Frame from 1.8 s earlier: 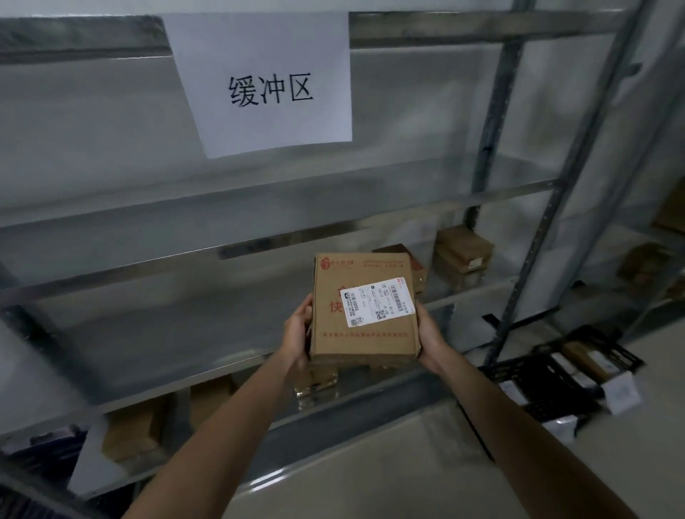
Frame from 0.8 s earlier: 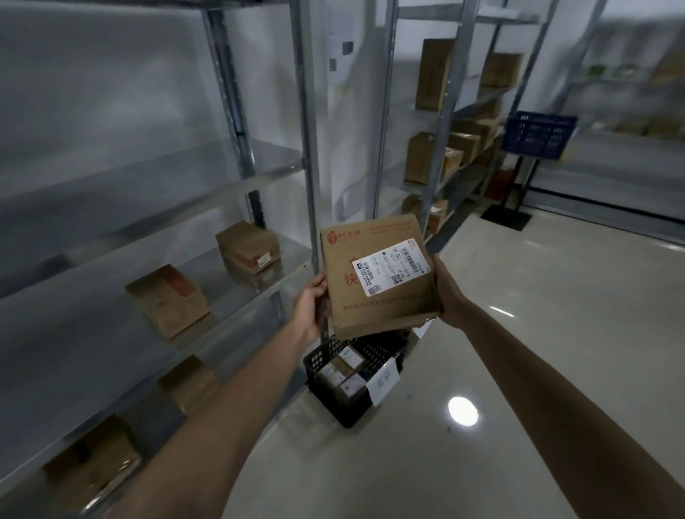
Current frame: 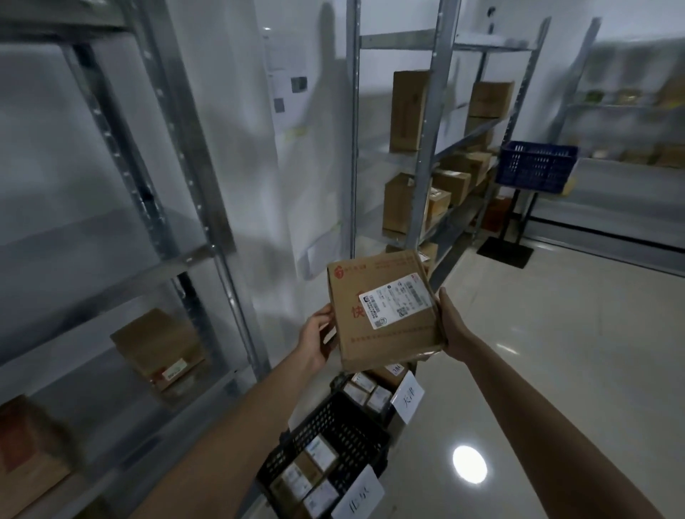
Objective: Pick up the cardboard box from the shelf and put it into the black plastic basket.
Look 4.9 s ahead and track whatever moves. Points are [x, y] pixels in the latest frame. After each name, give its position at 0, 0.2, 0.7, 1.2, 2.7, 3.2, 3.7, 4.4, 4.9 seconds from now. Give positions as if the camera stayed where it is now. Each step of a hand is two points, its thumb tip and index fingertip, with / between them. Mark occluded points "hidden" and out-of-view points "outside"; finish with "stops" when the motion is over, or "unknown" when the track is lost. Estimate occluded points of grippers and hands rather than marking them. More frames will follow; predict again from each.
wide cardboard box with red print: [385, 309] [401, 285] [413, 274] [387, 271] [363, 375] [362, 377] [357, 374] stops
left hand: [332, 324]/[340, 305] [354, 298]/[358, 284] [380, 293]/[380, 284] [362, 294]/[365, 287] [351, 387]/[349, 393] [359, 393]/[349, 393] [346, 350]/[333, 349] [329, 280]/[308, 276] [321, 302]/[292, 300]
right hand: [441, 286]/[409, 296] [450, 265]/[423, 276] [441, 252]/[425, 265] [401, 251]/[393, 266] [367, 358]/[365, 368] [366, 361]/[363, 360] [358, 341]/[351, 333] [334, 263]/[318, 258] [319, 282]/[296, 262]

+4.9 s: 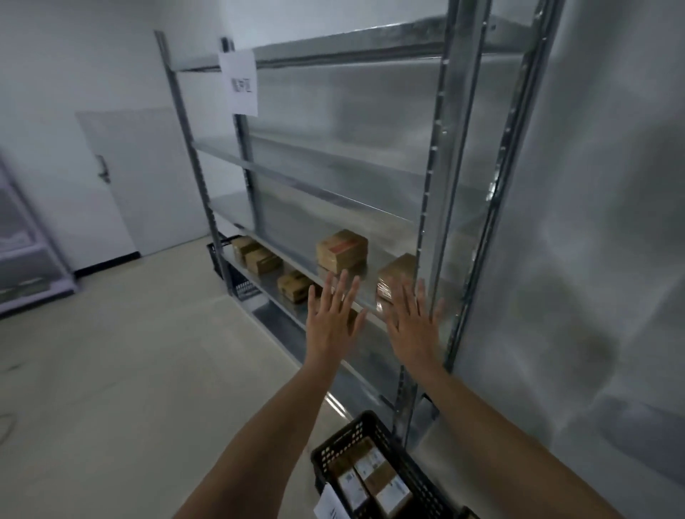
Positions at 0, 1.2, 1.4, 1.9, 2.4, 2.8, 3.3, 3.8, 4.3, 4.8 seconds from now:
cardboard box with red stripe: [341, 250] [341, 250] [341, 250] [341, 250] [341, 250] [337, 254] [327, 264] [328, 263] [309, 249] [300, 231]
left hand: [362, 310]/[351, 279] [291, 227]/[291, 209] [293, 222]/[295, 205] [305, 227]/[310, 212] [317, 230]/[328, 244] [314, 234]/[324, 245] [306, 244]/[309, 251] [311, 239]/[317, 247] [284, 229]/[290, 227] [273, 211]/[281, 211]
right hand: [389, 307]/[399, 277] [301, 222]/[319, 212] [303, 219]/[321, 211] [310, 226]/[326, 220] [336, 235]/[339, 243] [338, 247]/[330, 249] [331, 256]/[328, 261] [340, 249]/[325, 252] [323, 237]/[315, 241] [305, 218]/[300, 229]

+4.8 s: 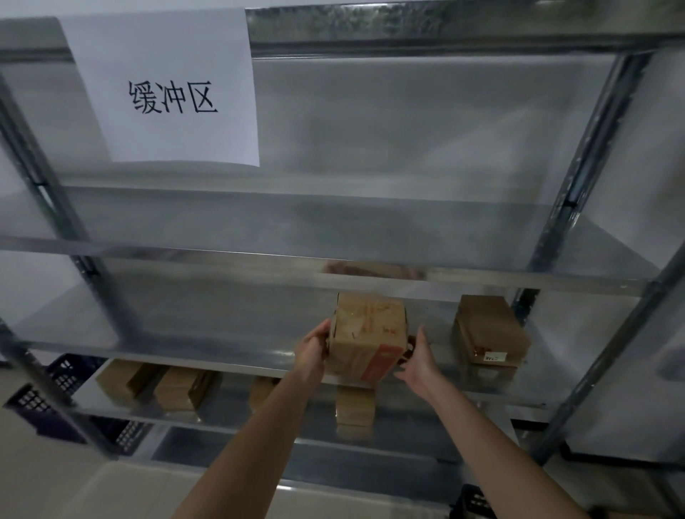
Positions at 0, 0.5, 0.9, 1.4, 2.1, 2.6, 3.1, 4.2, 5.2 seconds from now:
cardboard box with red stripe: [367, 337] [336, 347] [307, 355] [299, 353] [403, 394] [557, 481] outside outside outside
left hand: [329, 330]/[339, 323] [294, 349]/[303, 336] [262, 353]/[270, 336] [253, 355]/[266, 335] [351, 379]/[366, 352] [494, 441]/[497, 414] [664, 518]/[666, 496] outside outside
right hand: [424, 323]/[392, 339] [388, 330]/[364, 340] [347, 339]/[320, 345] [351, 338]/[327, 341] [481, 405]/[441, 384] [663, 507]/[591, 468] outside outside outside

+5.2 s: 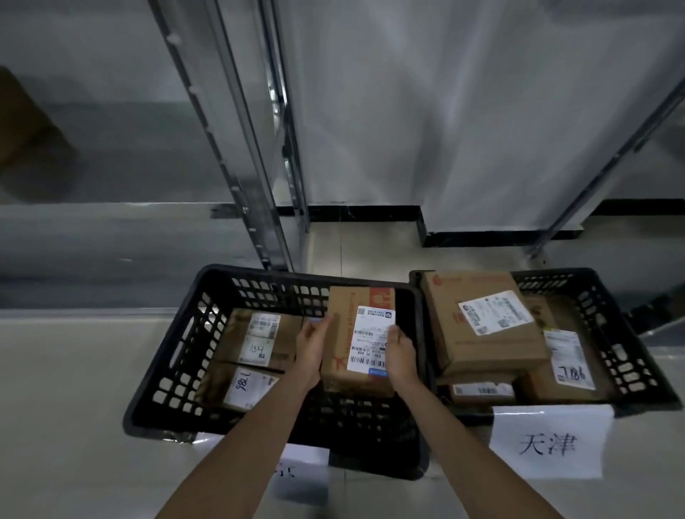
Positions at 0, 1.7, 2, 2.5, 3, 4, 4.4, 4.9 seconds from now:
cardboard box with red stripe: [359, 340] [367, 359] [367, 357] [368, 349] stops
left hand: [334, 315]/[334, 323] [341, 344]/[342, 352] [342, 363]/[341, 356] [345, 352]/[311, 325] [258, 169]/[243, 121] unknown
right hand: [394, 326]/[382, 335] [375, 350]/[388, 337] [364, 359]/[384, 335] [355, 351]/[375, 332] [301, 164]/[326, 122] unknown

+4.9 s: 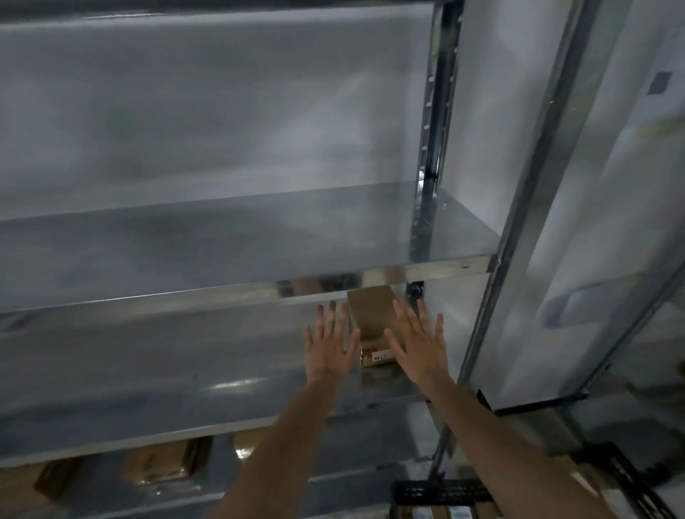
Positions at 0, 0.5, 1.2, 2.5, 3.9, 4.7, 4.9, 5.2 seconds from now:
plain cardboard box with white labels: [376, 323] [378, 329] [364, 364] [343, 383] [206, 395] [295, 374] [337, 365] [482, 389]
left hand: [356, 328]/[341, 302] [351, 323]/[366, 329] [335, 374]/[345, 377] [306, 411]/[309, 389] [28, 471]/[68, 394] [157, 461]/[186, 392] [228, 457]/[240, 384] [398, 497]/[410, 405]
right hand: [389, 329]/[400, 299] [401, 319]/[407, 321] [400, 365]/[392, 380] [389, 351]/[357, 364] [271, 394]/[145, 469] [394, 399]/[310, 430] [449, 401]/[364, 389] [662, 450]/[542, 407]

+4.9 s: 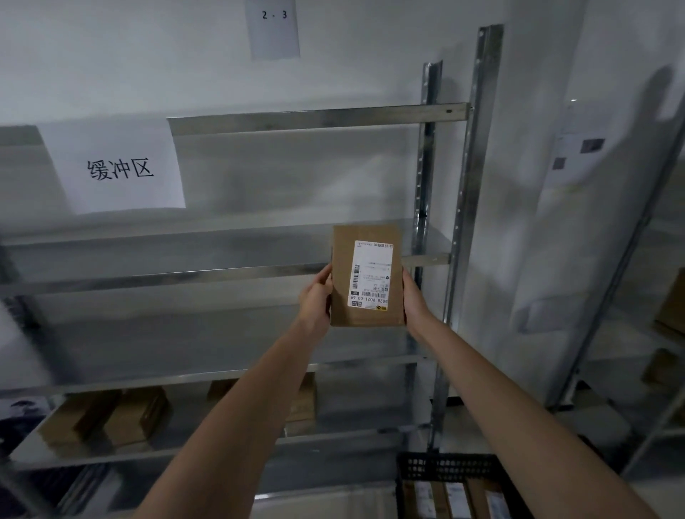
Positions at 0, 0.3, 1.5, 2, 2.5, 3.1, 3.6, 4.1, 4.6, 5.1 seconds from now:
plain cardboard box with white labels: [367, 275] [424, 286] outside outside [673, 310] [670, 314] [645, 328] [612, 404] [587, 456] [591, 462]
left hand: [333, 290]/[336, 270] [388, 303]/[393, 279] [669, 381]/[674, 358] [653, 336]/[655, 321] [650, 321]/[646, 308] [653, 328]/[643, 316] [626, 331]/[622, 330] [597, 401]/[599, 404] [576, 454]/[572, 455] [574, 449]/[574, 458]
right hand: [402, 266]/[378, 276] [464, 281]/[441, 284] outside outside outside/[680, 311] outside/[682, 313] [663, 318]/[653, 327] [624, 394]/[613, 403] [599, 446]/[591, 452] [603, 452]/[597, 460]

